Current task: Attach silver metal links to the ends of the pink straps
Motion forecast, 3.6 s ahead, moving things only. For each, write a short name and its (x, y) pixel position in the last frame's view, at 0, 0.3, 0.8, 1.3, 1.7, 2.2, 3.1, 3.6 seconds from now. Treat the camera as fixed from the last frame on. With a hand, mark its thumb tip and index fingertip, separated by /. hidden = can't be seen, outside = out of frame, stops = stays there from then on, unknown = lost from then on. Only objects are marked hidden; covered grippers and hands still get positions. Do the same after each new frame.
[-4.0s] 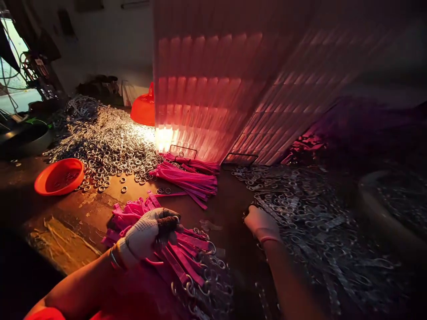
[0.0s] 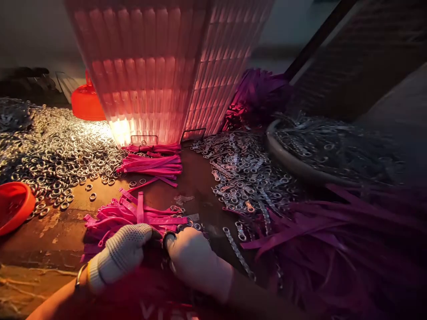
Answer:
small dark metal hand tool: (169, 240) (171, 234) (175, 222) (178, 211) (175, 222) (207, 204) (194, 216) (184, 222)
pink strap: (141, 210) (153, 212) hidden hidden hidden hidden hidden hidden
pink strap: hidden hidden hidden hidden hidden (164, 179) (132, 166) (155, 247)
silver metal link: hidden hidden (213, 167) (170, 216) (167, 219) (200, 198) (184, 212) (173, 224)
left hand: (146, 241)/(154, 244) (135, 219)/(139, 211) (148, 215)/(154, 208) (153, 216)/(153, 229) (164, 224)/(161, 231) (176, 172)/(175, 171) (115, 166)/(119, 165) (165, 221)/(168, 226)

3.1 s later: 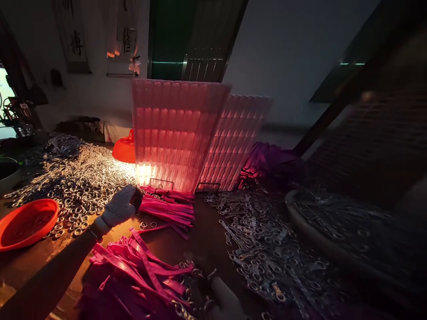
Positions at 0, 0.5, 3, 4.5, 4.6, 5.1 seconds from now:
small dark metal hand tool: (207, 281) (196, 281) hidden (183, 288) (181, 282) (217, 263)
pink strap: (152, 206) (162, 303) hidden hidden hidden hidden
silver metal link: (196, 272) (184, 280) hidden hidden hidden hidden
silver metal link: hidden hidden hidden (175, 281) (176, 274) (213, 254)
left hand: (138, 202)/(141, 202) (177, 272)/(179, 281) (143, 307)/(150, 273) (165, 283)/(169, 285) (169, 277)/(172, 278) (198, 238)/(199, 235)
right hand: (200, 288)/(187, 268) (199, 299)/(184, 288) unknown

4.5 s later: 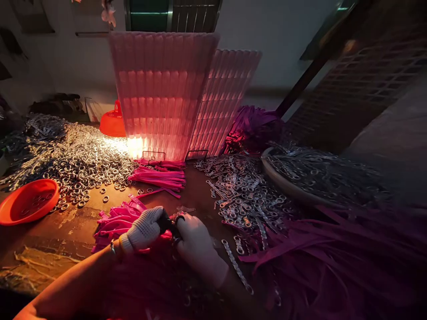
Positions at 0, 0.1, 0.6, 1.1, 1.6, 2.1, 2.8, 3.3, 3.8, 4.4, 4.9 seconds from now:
small dark metal hand tool: (176, 226) (175, 223) (203, 208) (188, 210) (173, 242) (170, 257) (190, 215) (200, 196) (178, 224) (175, 230) (194, 213)
pink strap: hidden hidden (159, 188) (174, 183) (169, 211) (153, 227) (169, 227) (169, 227) hidden hidden hidden
silver metal link: (170, 221) (170, 218) (199, 202) (183, 206) (168, 235) (162, 259) (193, 235) hidden hidden hidden hidden
silver metal link: hidden hidden hidden hidden hidden hidden (212, 189) (196, 197) (169, 225) (167, 230) (186, 209)
left hand: (162, 225)/(165, 226) (165, 221)/(168, 221) (188, 193)/(189, 191) (179, 200)/(176, 208) (164, 253)/(174, 249) (154, 275)/(158, 276) (143, 201)/(152, 205) (158, 220)/(163, 208) (163, 223)/(159, 206) (173, 234)/(176, 222) unknown
right hand: (180, 233)/(175, 231) (183, 230)/(180, 228) (200, 212)/(196, 212) (194, 218)/(185, 213) (182, 244)/(173, 245) (179, 270)/(174, 270) (214, 199)/(215, 200) (200, 203)/(195, 199) (177, 239)/(163, 218) (174, 245)/(179, 247) (193, 216)/(186, 216)

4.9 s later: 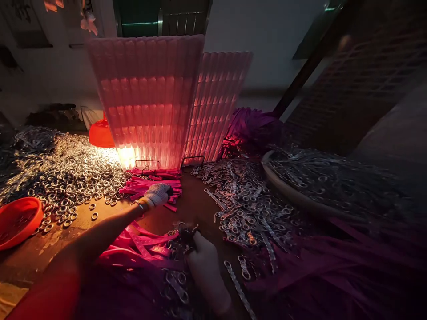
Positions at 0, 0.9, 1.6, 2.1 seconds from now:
small dark metal hand tool: (189, 236) (180, 227) (178, 251) (174, 250)
pink strap: hidden (136, 222) (129, 235) (128, 236)
silver metal link: (179, 230) (174, 222) (170, 245) (168, 248)
right hand: (187, 240)/(180, 239) (188, 239)/(180, 237) (183, 256)/(179, 255) (186, 263)/(179, 259)

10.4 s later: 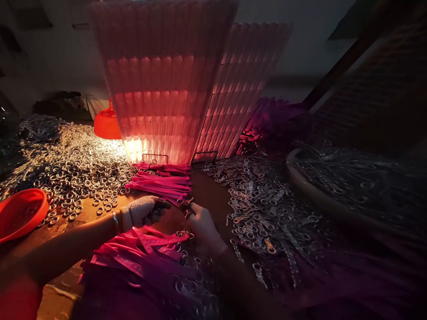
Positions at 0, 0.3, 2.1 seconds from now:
small dark metal hand tool: (187, 209) (162, 195) hidden
silver metal link: (183, 204) (158, 199) hidden
left hand: (170, 209)/(168, 213) (155, 201)/(160, 203) unknown
right hand: (182, 214)/(179, 218) (165, 199)/(164, 196) unknown

